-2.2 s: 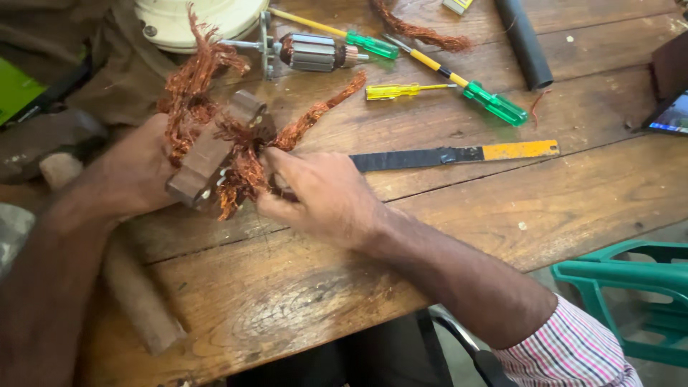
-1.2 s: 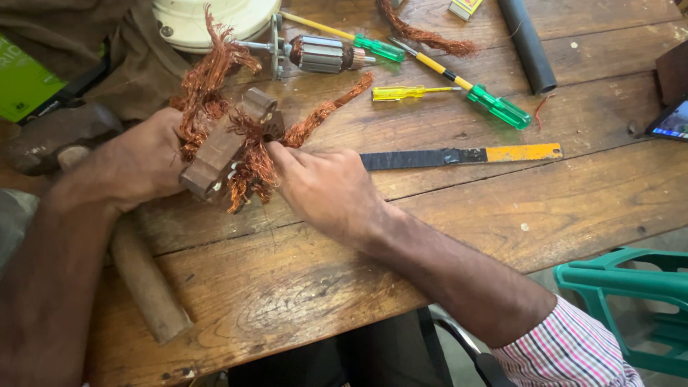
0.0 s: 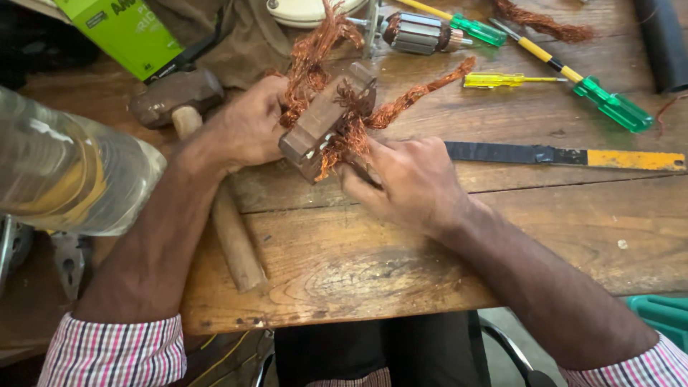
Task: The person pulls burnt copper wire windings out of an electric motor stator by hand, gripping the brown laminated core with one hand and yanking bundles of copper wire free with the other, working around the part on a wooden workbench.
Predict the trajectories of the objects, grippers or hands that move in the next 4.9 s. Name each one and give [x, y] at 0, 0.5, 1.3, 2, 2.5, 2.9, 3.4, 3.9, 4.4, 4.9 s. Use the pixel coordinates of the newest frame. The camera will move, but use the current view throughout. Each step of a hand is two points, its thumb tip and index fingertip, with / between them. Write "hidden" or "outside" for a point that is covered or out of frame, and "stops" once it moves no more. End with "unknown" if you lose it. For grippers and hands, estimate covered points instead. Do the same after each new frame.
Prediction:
left hand: [323, 135]/[325, 107] [313, 141]/[321, 120] [294, 143]/[308, 125] [307, 135]/[323, 114] [322, 132]/[336, 114] [318, 143]/[341, 131] [321, 138]/[334, 123] [328, 141]/[343, 122] [315, 133]/[333, 121] [320, 140]/[346, 113]
right hand: [347, 172]/[360, 155] [350, 159]/[361, 148] [337, 156]/[358, 139] [354, 166]/[353, 144] [354, 178]/[357, 161] [356, 161]/[369, 130] [357, 155]/[373, 127] [352, 170]/[366, 168] [356, 171]/[376, 173] [362, 173]/[382, 179]

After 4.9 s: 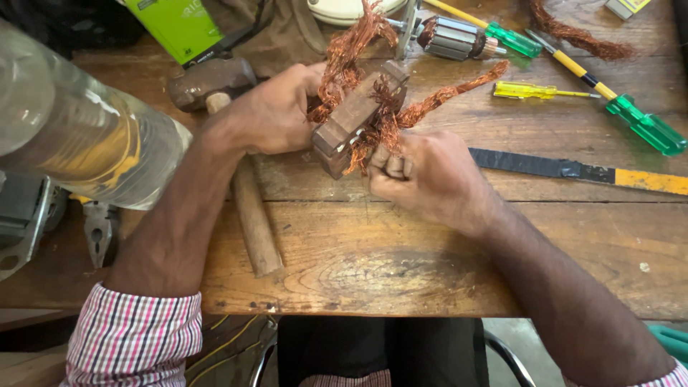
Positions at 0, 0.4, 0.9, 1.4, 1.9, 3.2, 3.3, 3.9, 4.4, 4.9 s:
left hand: [343, 135]/[371, 110] [351, 140]/[373, 116] [350, 139]/[368, 121] [341, 139]/[358, 125] [342, 145]/[363, 127] [355, 135]/[372, 106] [355, 138]/[373, 107] [353, 132]/[369, 115] [343, 131]/[349, 109] [355, 143]/[374, 125]
right hand: [381, 171]/[400, 179] [375, 164]/[397, 172] [382, 153]/[391, 128] [379, 156]/[387, 135] [373, 165]/[384, 132] [372, 169]/[388, 149] [376, 171]/[387, 156] [385, 169]/[401, 153] [387, 171]/[398, 154] [384, 168]/[392, 145]

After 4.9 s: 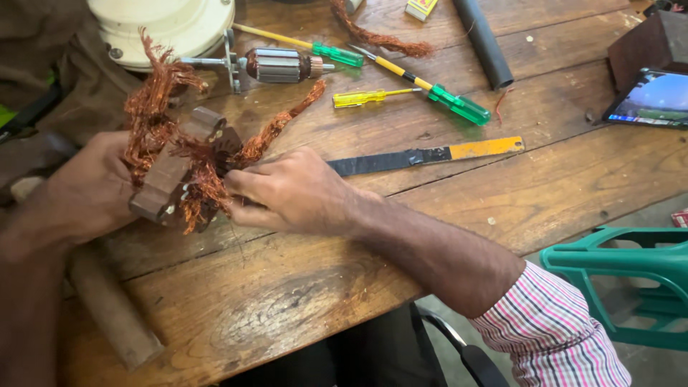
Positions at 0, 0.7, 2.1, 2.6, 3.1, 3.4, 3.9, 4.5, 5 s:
brown motor stator with copper windings: [185, 168] [187, 169] [184, 166] [183, 168] [189, 162] [195, 163] [193, 164] [201, 161] [200, 162]
left hand: [191, 193]/[210, 168] [194, 195]/[221, 180] [186, 201]/[201, 167] [187, 192]/[208, 161] [170, 193]/[193, 162] [175, 191]/[191, 167] [175, 194]/[193, 170] [167, 191]/[180, 162] [178, 187]/[187, 142]
right hand: [223, 210]/[229, 184] [211, 194]/[194, 151] [215, 217]/[224, 165] [212, 215]/[218, 169] [229, 204]/[228, 190] [221, 203]/[232, 179] [222, 188]/[229, 158] [243, 184]/[277, 192] [235, 189]/[253, 193]

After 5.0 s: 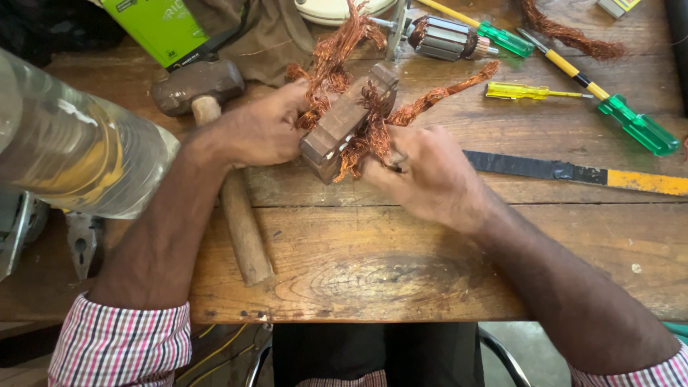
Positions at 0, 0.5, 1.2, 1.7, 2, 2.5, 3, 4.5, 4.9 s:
left hand: [324, 142]/[340, 101] [330, 144]/[330, 135] [340, 144]/[360, 126] [330, 143]/[340, 119] [334, 144]/[355, 128] [337, 142]/[352, 118] [339, 148]/[356, 136] [353, 150]/[368, 136] [353, 149]/[370, 133]
right hand: [372, 158]/[385, 166] [377, 158]/[391, 110] [384, 162]/[408, 172] [378, 278]/[372, 283] [345, 289]/[369, 280] [387, 165]/[393, 145] [378, 163]/[391, 137] [366, 170]/[372, 135] [354, 160]/[367, 113]

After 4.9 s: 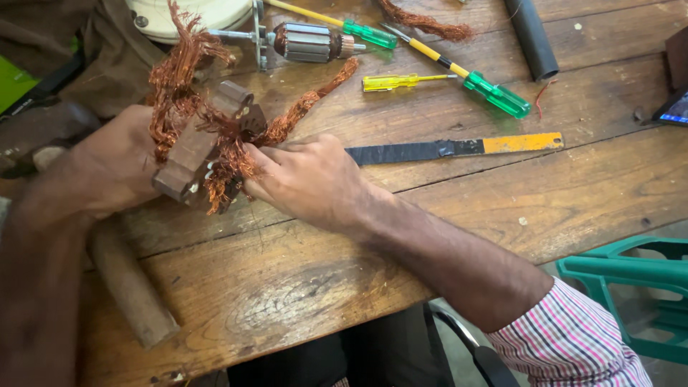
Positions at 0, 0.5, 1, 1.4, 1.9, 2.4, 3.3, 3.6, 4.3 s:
left hand: [222, 168]/[240, 147] [225, 172]/[237, 172] [221, 168]/[238, 147] [222, 169]/[233, 142] [213, 174]/[235, 159] [213, 168]/[236, 144] [217, 161]/[236, 137] [220, 161]/[231, 143] [164, 177]/[167, 132]
right hand: [221, 181]/[226, 128] [230, 168]/[226, 152] [219, 191]/[241, 154] [229, 193]/[243, 169] [234, 180]/[245, 146] [247, 175]/[233, 127] [237, 182]/[245, 131] [236, 182]/[242, 129] [331, 76]/[328, 68]

